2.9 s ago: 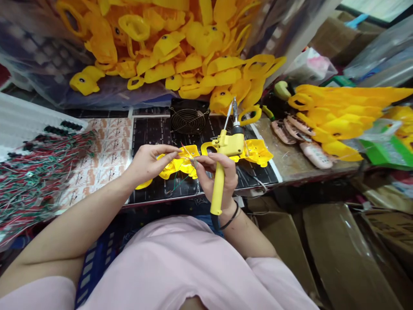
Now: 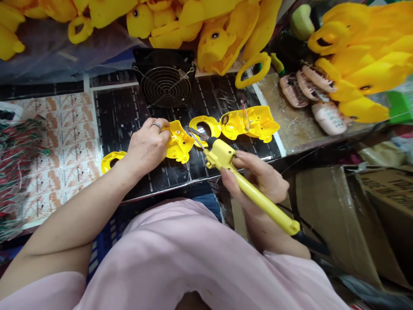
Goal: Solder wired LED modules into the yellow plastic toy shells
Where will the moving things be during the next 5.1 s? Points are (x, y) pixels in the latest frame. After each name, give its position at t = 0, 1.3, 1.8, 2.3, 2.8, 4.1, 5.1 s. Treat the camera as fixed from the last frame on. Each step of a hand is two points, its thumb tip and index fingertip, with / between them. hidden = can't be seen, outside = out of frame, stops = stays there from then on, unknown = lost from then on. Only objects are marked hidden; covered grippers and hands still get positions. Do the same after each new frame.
yellow soldering gun: (223, 159) (206, 166) (202, 166) (213, 149) (257, 140) (328, 132) (284, 123)
yellow toy shell half: (170, 144) (166, 145) (165, 146) (164, 145) (205, 130) (236, 121) (236, 121)
wired LED module: (174, 137) (170, 144) (169, 145) (169, 143) hidden hidden hidden
left hand: (163, 138)/(167, 139) (164, 144)/(163, 149) (164, 143)/(164, 148) (161, 142)/(161, 146) (157, 107)/(153, 98) outside unknown
right hand: (220, 168)/(231, 156) (203, 174)/(209, 170) (199, 176)/(208, 178) (189, 172)/(188, 158) (229, 151)/(228, 144) (282, 139)/(296, 133) (242, 135)/(253, 127)

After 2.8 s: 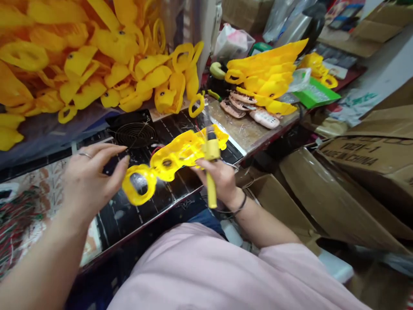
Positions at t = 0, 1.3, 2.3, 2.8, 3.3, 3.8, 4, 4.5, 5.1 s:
yellow soldering gun: (212, 153) (255, 134) (221, 138) (212, 138) (207, 117) (198, 151) (186, 159) (179, 164) (146, 169)
yellow toy shell half: (176, 157) (198, 143) (198, 143) (197, 142) (194, 123) (194, 127) stops
yellow toy shell half: (218, 138) hidden hidden (208, 149) (210, 125) hidden hidden hidden hidden
wired LED module: hidden hidden hidden hidden hidden hidden hidden outside (122, 187)
left hand: (129, 154)/(128, 148) (126, 86)/(135, 81) unknown
right hand: (196, 167)/(193, 162) (232, 147)/(237, 140) (201, 152)/(203, 146) (200, 155)/(199, 148) (198, 130)/(198, 126) (183, 176)/(188, 166) (172, 184)/(175, 175) (169, 185)/(167, 175) (137, 201)/(134, 190)

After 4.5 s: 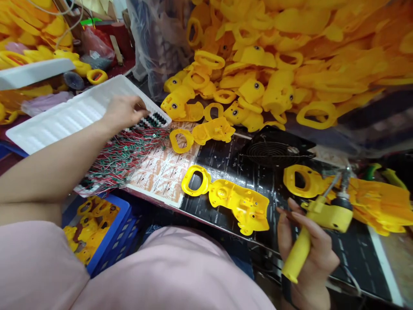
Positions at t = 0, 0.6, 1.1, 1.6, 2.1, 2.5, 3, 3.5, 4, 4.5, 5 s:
yellow soldering gun: (323, 219) (305, 198) (320, 204) (326, 210) (335, 221) (366, 249) (331, 278) (297, 256) (327, 273) (332, 270) (305, 254)
yellow toy shell half: (228, 196) (228, 196) (228, 196) (228, 196) (228, 196) (228, 196) (238, 195) stops
wired LED module: (147, 118) (250, 182) (255, 181) (266, 176) (270, 201) (249, 194) (251, 197) (251, 198) (252, 197) (250, 196) (248, 196)
left hand: (148, 111)/(143, 109) (226, 183)/(244, 176) (234, 177)/(231, 178) (283, 207)/(260, 197) (284, 204)/(255, 192) (251, 194)/(243, 193) (247, 192)/(244, 196) stops
right hand: (271, 215)/(290, 211) (254, 206)/(271, 201) (270, 205)/(292, 204) (265, 207)/(291, 205) (272, 215)/(309, 221) (295, 250)/(319, 244) (321, 290)/(360, 281) (288, 263)/(297, 275) (310, 276)/(326, 293) (317, 276)/(358, 281) (302, 267)/(317, 288)

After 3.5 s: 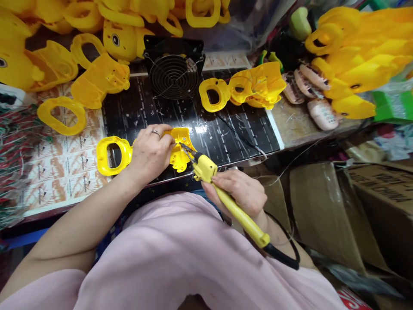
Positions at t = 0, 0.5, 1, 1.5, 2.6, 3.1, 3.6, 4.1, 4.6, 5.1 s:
yellow soldering gun: (208, 171) (226, 170) (227, 165) (209, 167) (212, 166) (202, 169) (223, 158) (190, 146) (319, 124) (282, 143)
yellow toy shell half: (169, 149) (170, 149) (169, 148) (168, 148) (166, 149) (167, 150) (167, 150) (166, 144) (257, 123) (256, 123)
yellow toy shell half: (90, 90) (90, 90) (90, 90) (90, 90) (90, 90) (90, 90) (90, 90) (90, 90) (85, 96) (133, 131)
wired LED module: (177, 144) (178, 143) (176, 143) (176, 144) (171, 146) (171, 146) (171, 148) (166, 145) (271, 135) hidden
left hand: (170, 141)/(171, 145) (171, 141)/(171, 145) (170, 141)/(170, 144) (171, 141)/(170, 144) (166, 142)/(168, 148) (167, 143)/(168, 152) (165, 144)/(167, 152) (167, 141)/(168, 144) (100, 120)/(80, 100) (107, 158)/(121, 147)
right hand: (204, 181)/(210, 186) (219, 180)/(226, 186) (224, 176)/(237, 163) (211, 178)/(220, 187) (210, 176)/(216, 166) (199, 181)/(210, 186) (216, 177)/(238, 152) (173, 166)/(180, 158) (282, 133)/(295, 126) (242, 142)/(262, 129)

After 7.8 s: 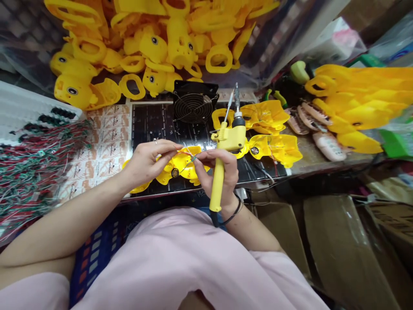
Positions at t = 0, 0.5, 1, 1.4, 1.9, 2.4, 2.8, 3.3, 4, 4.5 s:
yellow soldering gun: (228, 143) (222, 143) (239, 157) (233, 186) (219, 184) (219, 184) (226, 179) (235, 172) (230, 194) (221, 192)
yellow toy shell half: (171, 167) (171, 167) (171, 167) (180, 166) stops
wired LED module: (186, 152) (195, 156) (180, 157) (186, 160) (186, 162) (186, 162) (186, 162) (185, 163) (192, 163) (192, 163)
left hand: (179, 154)/(183, 154) (205, 155)/(196, 158) (180, 157)/(179, 158) (181, 157)/(181, 160) (181, 160)/(181, 162) (181, 160)/(182, 163) (182, 159)/(181, 163) (183, 161)/(182, 167) (187, 160)/(189, 165) (187, 160)/(188, 165)
right hand: (194, 162)/(205, 154) (191, 163)/(202, 156) (216, 176)/(219, 171) (234, 195)/(240, 178) (217, 193)/(223, 196) (218, 191)/(226, 197) unknown

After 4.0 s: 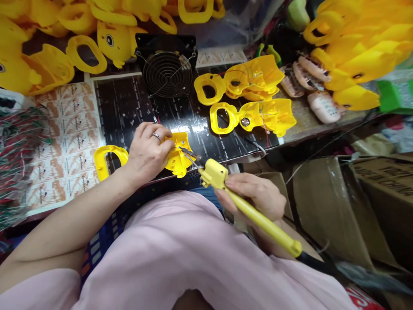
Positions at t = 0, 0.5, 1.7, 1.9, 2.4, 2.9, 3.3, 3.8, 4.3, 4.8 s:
yellow soldering gun: (216, 177) (206, 175) (317, 120) (347, 103) (310, 107) (263, 109) (186, 133) (206, 142) (196, 140) (190, 134)
yellow toy shell half: (166, 154) (166, 154) (232, 119) (267, 112) (260, 116) stops
yellow toy shell half: (10, 60) (10, 60) (10, 60) (10, 60) outside outside (129, 154) (155, 148) (141, 165) (140, 165)
left hand: (169, 144)/(173, 149) (169, 144)/(172, 149) (100, 126)/(104, 124) (87, 123)/(92, 125) (76, 81)/(57, 55) outside (132, 158)/(138, 146) outside outside unknown
right hand: (216, 187)/(223, 187) (204, 188)/(212, 192) (255, 143)/(271, 136) (283, 129)/(306, 114) (261, 123)/(281, 112) (219, 137)/(233, 125) (169, 169)/(177, 149) (188, 162)/(190, 156) (182, 167)/(183, 155) (173, 161)/(177, 145)

